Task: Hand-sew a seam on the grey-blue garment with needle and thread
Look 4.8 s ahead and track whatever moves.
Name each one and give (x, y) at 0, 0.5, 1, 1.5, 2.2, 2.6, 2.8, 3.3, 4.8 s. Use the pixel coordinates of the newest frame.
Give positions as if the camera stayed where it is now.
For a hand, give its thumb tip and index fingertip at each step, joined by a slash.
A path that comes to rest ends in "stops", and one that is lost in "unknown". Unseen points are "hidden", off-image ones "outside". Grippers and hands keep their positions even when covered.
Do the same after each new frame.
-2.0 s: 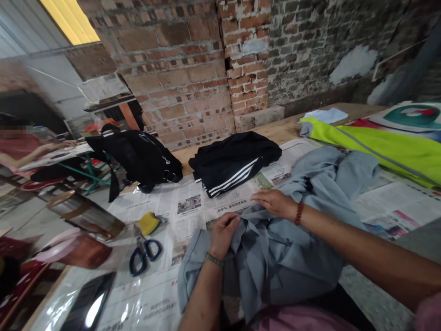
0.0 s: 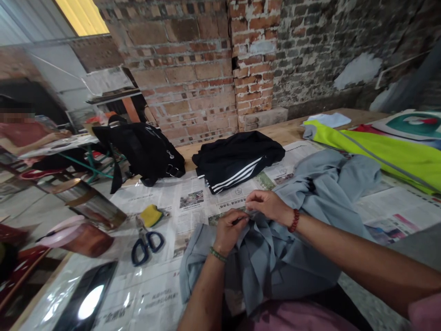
grey-blue garment: (291, 234) (292, 237) (290, 236) (295, 229) (295, 225) (292, 229) (292, 228) (290, 228) (294, 216)
sewing needle with thread: (246, 206) (247, 214) (246, 219) (246, 218) (249, 220) (247, 221) (247, 221) (242, 220) (249, 203)
left hand: (247, 220)/(251, 219) (246, 218)/(249, 218) (244, 214)/(243, 216) (245, 213)/(243, 213) (246, 216)/(245, 217) (246, 216)/(245, 218) (245, 216)/(245, 219) (244, 219)/(243, 223) (248, 217)/(248, 219)
right hand: (247, 205)/(247, 205) (246, 207)/(249, 214) (269, 203)/(265, 204) (257, 277)/(244, 265) (265, 219)/(258, 223) (281, 208)/(280, 208) (268, 221)/(265, 219) (244, 220)/(242, 223) (253, 197)/(254, 199)

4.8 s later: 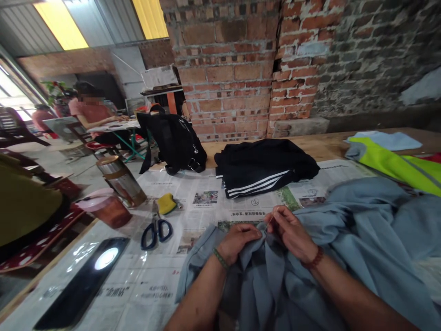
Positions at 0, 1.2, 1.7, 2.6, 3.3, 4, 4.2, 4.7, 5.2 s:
grey-blue garment: (324, 253) (317, 255) (321, 259) (323, 259) (321, 259) (322, 259) (319, 257) (320, 263) (319, 265)
sewing needle with thread: (267, 219) (326, 190) (328, 164) (272, 247) (264, 238) (265, 238) (265, 238) (265, 236) (264, 231)
left hand: (263, 235)/(262, 237) (261, 236)/(259, 235) (260, 237)/(258, 236) (257, 232)/(254, 233) (262, 237)/(260, 235) (265, 242)/(266, 244) (264, 240)/(267, 241) (260, 236)/(268, 235) (261, 236)/(266, 236)
right hand: (274, 213)/(274, 216) (346, 188)/(349, 188) (346, 162)/(352, 161) (274, 254)/(272, 259) (267, 247)/(266, 253) (265, 243)/(265, 249) (272, 242)/(271, 243) (265, 234)/(260, 234) (266, 231)/(266, 234)

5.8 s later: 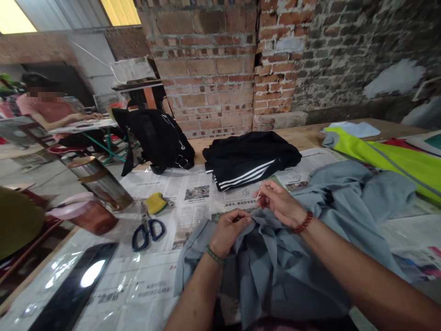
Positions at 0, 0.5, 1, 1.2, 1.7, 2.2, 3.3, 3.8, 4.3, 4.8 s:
sewing needle with thread: (259, 192) (269, 151) (291, 124) (300, 116) (308, 115) (260, 195) (244, 198) (250, 203) (246, 214) (245, 217)
left hand: (254, 219)/(251, 221) (253, 218)/(250, 219) (253, 218)/(250, 219) (254, 219)/(250, 219) (253, 225)/(251, 219) (247, 220)/(252, 220) (249, 220)/(254, 221) (246, 217)/(246, 217) (249, 219)/(246, 212) (246, 219)/(245, 211)
right hand: (260, 185)/(263, 189) (265, 158)/(266, 155) (286, 131)/(287, 128) (295, 123)/(297, 121) (308, 118)/(312, 115) (266, 196)/(258, 197) (253, 204)/(241, 198) (259, 208)/(248, 201) (251, 222)/(247, 221) (248, 227)/(244, 223)

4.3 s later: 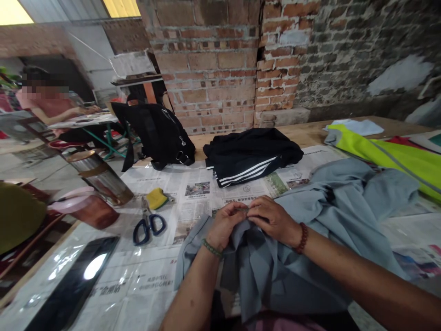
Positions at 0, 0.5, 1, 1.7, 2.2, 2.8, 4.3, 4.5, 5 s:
grey-blue garment: (303, 239) (303, 239) (303, 238) (303, 240) (301, 239) (301, 238) (304, 235) (306, 232) (308, 231)
sewing needle with thread: (247, 211) (245, 213) (246, 209) (250, 190) (260, 149) (271, 141) (273, 188) (279, 185) (280, 185)
left hand: (249, 215)/(247, 209) (246, 215)/(246, 207) (247, 214)/(247, 208) (249, 214)/(249, 207) (249, 214)/(248, 207) (249, 214)/(248, 207) (249, 213)/(247, 204) (253, 224)/(252, 209) (209, 227)/(213, 232)
right hand: (251, 218)/(247, 217) (249, 222)/(244, 219) (250, 213)/(248, 215) (252, 189)/(251, 192) (261, 150)/(262, 150) (274, 141)/(272, 139) (274, 191)/(272, 191) (282, 186)/(279, 186) (282, 186)/(279, 186)

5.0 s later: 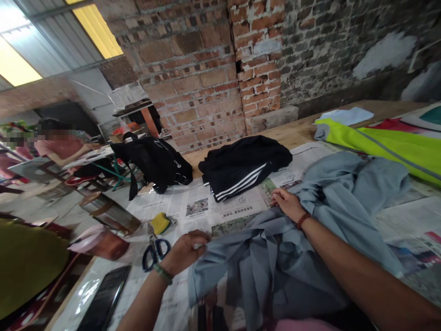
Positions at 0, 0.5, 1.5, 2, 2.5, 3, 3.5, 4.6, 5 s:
grey-blue garment: (300, 239) (299, 237) (287, 243) (291, 241) (290, 239) (290, 238) (290, 238) (287, 241) (287, 240)
sewing needle with thread: (272, 194) (272, 194) (284, 189) (262, 218) (244, 241) (244, 239) (246, 234) (240, 228) (241, 228)
left hand: (207, 248)/(211, 253) (202, 235)/(201, 242) (234, 229)/(234, 231) (236, 228)/(235, 231) (239, 234)/(240, 231) (240, 234)/(241, 233) (244, 237)/(246, 239) (239, 232)/(242, 231) (240, 232)/(243, 232)
right hand: (274, 195)/(272, 195) (274, 195)/(271, 195) (294, 184)/(295, 181) (288, 247)/(287, 262) (244, 244)/(246, 249) (244, 242)/(246, 249) (244, 236)/(247, 243) (242, 230)/(242, 227) (241, 230)/(244, 231)

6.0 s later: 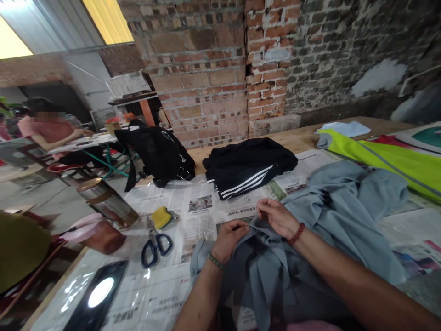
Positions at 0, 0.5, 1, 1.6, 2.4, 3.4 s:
sewing needle with thread: (257, 209) (259, 174) (269, 146) (274, 144) (247, 218) (247, 211)
right hand: (256, 205)/(259, 208) (261, 174)/(261, 173) (268, 152)/(269, 152) (275, 143)/(275, 144) (254, 218)/(247, 221) (252, 218)/(248, 214)

